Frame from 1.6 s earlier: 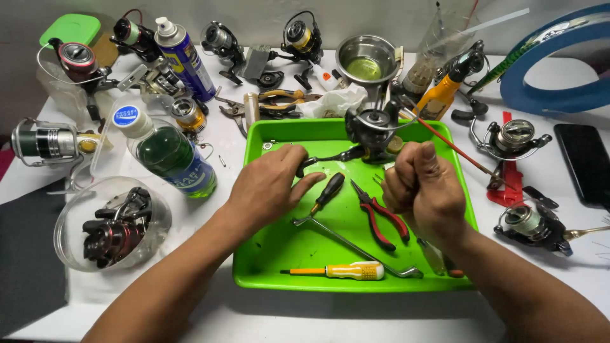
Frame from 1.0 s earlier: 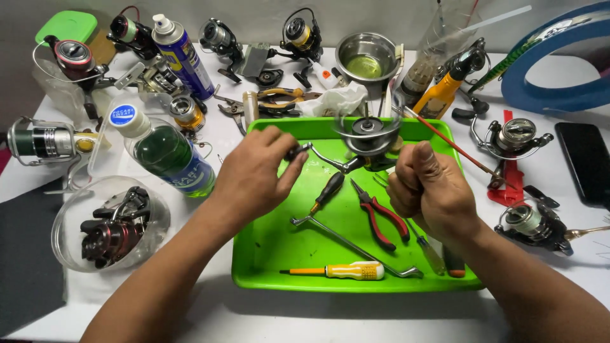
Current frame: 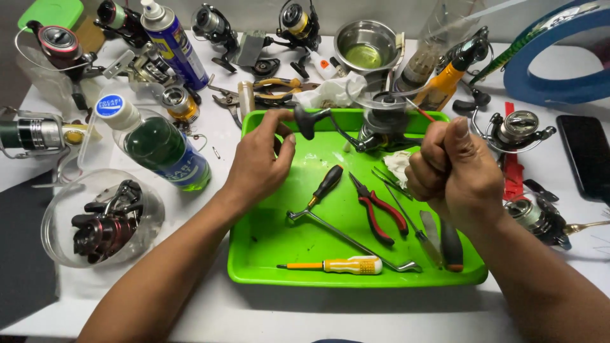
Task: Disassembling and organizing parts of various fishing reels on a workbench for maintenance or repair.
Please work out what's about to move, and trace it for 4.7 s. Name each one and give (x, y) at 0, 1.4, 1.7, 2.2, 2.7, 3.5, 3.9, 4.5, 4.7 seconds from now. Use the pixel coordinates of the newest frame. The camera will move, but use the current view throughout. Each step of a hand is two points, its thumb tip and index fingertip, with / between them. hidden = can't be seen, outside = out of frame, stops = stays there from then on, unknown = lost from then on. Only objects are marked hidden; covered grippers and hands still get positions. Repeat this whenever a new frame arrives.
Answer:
black spinning reel without spool: (384, 118) (381, 125) (382, 123) (381, 123) (380, 124) (378, 127) (384, 123) (369, 134) (373, 128)
left hand: (293, 137)/(294, 120) (292, 146)/(297, 126) (291, 146)/(297, 127) (291, 146)/(297, 127) (290, 146)/(296, 128) (325, 190)/(310, 123) (316, 178)/(314, 167) (332, 194)/(341, 182) (313, 201)/(322, 194)
right hand: (464, 124)/(440, 166) (457, 122)/(439, 168) (457, 122)/(438, 170) (456, 123)/(439, 168) (454, 122)/(437, 168) (445, 126)/(429, 171) (457, 122)/(441, 170) (425, 129)/(417, 177) (431, 124)/(420, 170)

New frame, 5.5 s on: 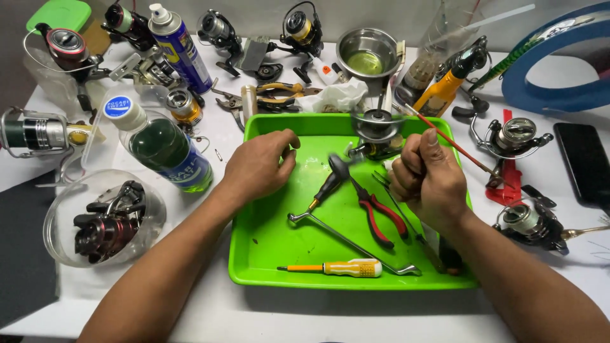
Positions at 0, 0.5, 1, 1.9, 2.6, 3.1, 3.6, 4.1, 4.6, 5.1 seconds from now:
left hand: (292, 155)/(294, 149) (293, 153)/(295, 148) (292, 155)/(294, 147) (292, 152)/(294, 146) (291, 151)/(294, 146) (291, 152)/(294, 146) (319, 173)/(325, 134) (320, 176)/(317, 173) (325, 179)/(289, 110) (324, 188)/(326, 177)
right hand: (437, 128)/(421, 169) (433, 130)/(418, 171) (432, 131)/(417, 172) (430, 133)/(416, 172) (430, 133)/(416, 172) (430, 132)/(417, 172) (428, 134)/(414, 174) (429, 135)/(415, 173) (427, 136)/(412, 174) (431, 134)/(416, 174)

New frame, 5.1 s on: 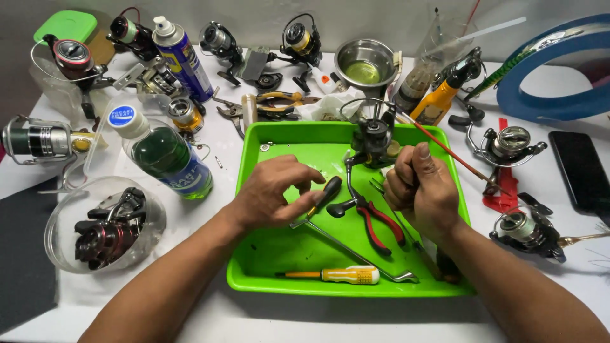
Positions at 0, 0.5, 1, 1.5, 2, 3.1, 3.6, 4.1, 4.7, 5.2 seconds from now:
black spinning reel without spool: (374, 139) (368, 143) (367, 145) (370, 143) (369, 142) (234, 132) (222, 136) (222, 142) stops
left hand: (323, 195)/(325, 184) (337, 216)/(334, 200) (261, 149)/(252, 109) (264, 148)/(261, 114) (269, 140)/(270, 118) (218, 112)/(243, 115) (216, 129)/(229, 115) (218, 145)/(227, 124) (222, 148)/(233, 125) (224, 151)/(232, 125)
right hand: (427, 142)/(413, 181) (419, 147)/(409, 186) (421, 153)/(411, 192) (426, 148)/(412, 186) (426, 149)/(412, 187) (386, 155)/(377, 139) (302, 165)/(304, 154) (260, 142)/(270, 145) (261, 145)/(265, 148) (259, 149)/(273, 150)

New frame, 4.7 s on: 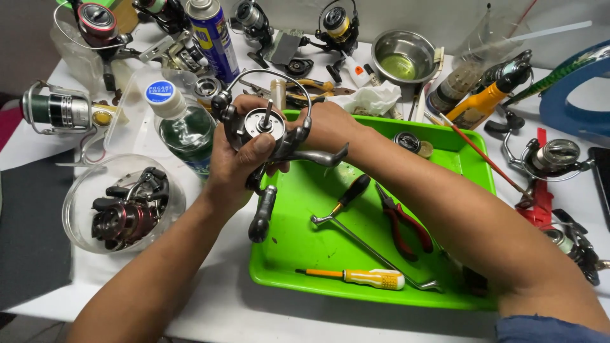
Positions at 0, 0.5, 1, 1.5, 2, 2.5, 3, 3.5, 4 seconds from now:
black spinning reel without spool: (265, 136) (267, 138) (273, 142) (316, 168) (344, 188) (344, 190) (346, 192) (347, 197) (341, 185)
small round spool washer: hidden hidden hidden (383, 124) (387, 188) (381, 190) (378, 191) (361, 185) (347, 181)
left hand: (267, 140)/(276, 115) (271, 144)/(276, 115) (280, 151)/(282, 119) (338, 196)/(331, 154) (366, 210)/(349, 173) (367, 211)/(352, 172) (367, 211)/(352, 175) (363, 211)/(355, 176) (355, 209)/(347, 174)
right hand: (293, 137)/(296, 141) (290, 141)/(303, 143) (287, 139)/(306, 145) (392, 133)/(392, 117) (390, 192)/(400, 182) (384, 196)/(393, 187) (381, 196)/(389, 185) (369, 200)/(377, 190) (373, 200)/(376, 176)

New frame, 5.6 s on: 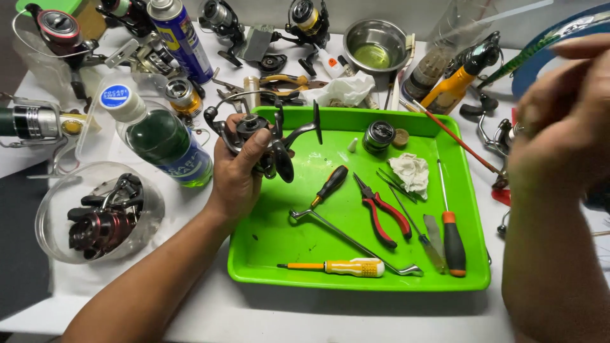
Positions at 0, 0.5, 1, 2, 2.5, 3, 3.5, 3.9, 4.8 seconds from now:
black spinning reel without spool: (257, 141) (228, 148) (270, 151) (244, 157) (252, 156) (268, 157) (326, 144) (315, 134) (301, 133)
silver offset ring wrench: (489, 258) (489, 258) (489, 258) (493, 257) (520, 298) (540, 304) hidden hidden hidden
left hand: (265, 135)/(259, 128) (245, 160)/(237, 128) (284, 157)/(274, 140) (256, 162)/(245, 148) (265, 162)/(255, 146) (288, 173)/(274, 145) (344, 165)/(335, 123) (331, 155)/(323, 117) (316, 147)/(308, 115)
right hand: (604, 78)/(556, 64) (601, 77)/(559, 83) (500, 64)/(473, 78) (502, 268)/(514, 273) (545, 323)/(543, 306) (531, 269)/(527, 234) (391, 117)/(380, 101) (356, 107)/(353, 91) (304, 124)/(311, 100)

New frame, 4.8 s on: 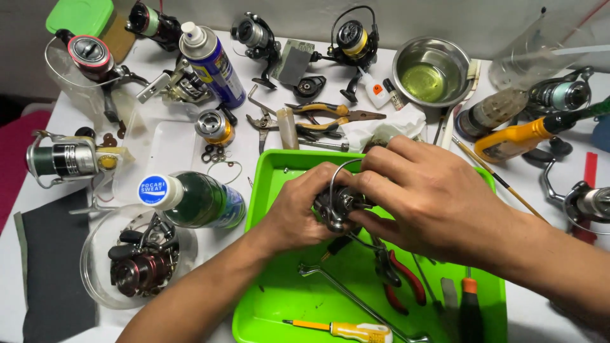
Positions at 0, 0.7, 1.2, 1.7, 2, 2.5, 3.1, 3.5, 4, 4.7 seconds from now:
black spinning reel without spool: (341, 204) (302, 178) (312, 208) (275, 219) (276, 217) (285, 227) (372, 277) (415, 315) (420, 322) (406, 327)
tiny metal pin: (286, 170) hidden hidden hidden hidden hidden (490, 233) (490, 280) (472, 291) (470, 309)
left hand: (357, 221)/(351, 185) (323, 191)/(304, 158) (336, 231)/(320, 189) (307, 229)/(276, 194) (309, 226)/(277, 193) (317, 236)/(290, 204) (400, 305)/(381, 265) outside/(422, 299) outside/(432, 303) outside/(414, 321)
right hand: (347, 211)/(358, 186) (351, 164)/(362, 135) (361, 101)/(365, 110) (305, 163)/(312, 153) (293, 169)/(297, 155) (303, 176)/(303, 160) (501, 240)/(496, 228) (509, 293)/(508, 281) (490, 306)/(488, 295) (484, 333)/(479, 311)

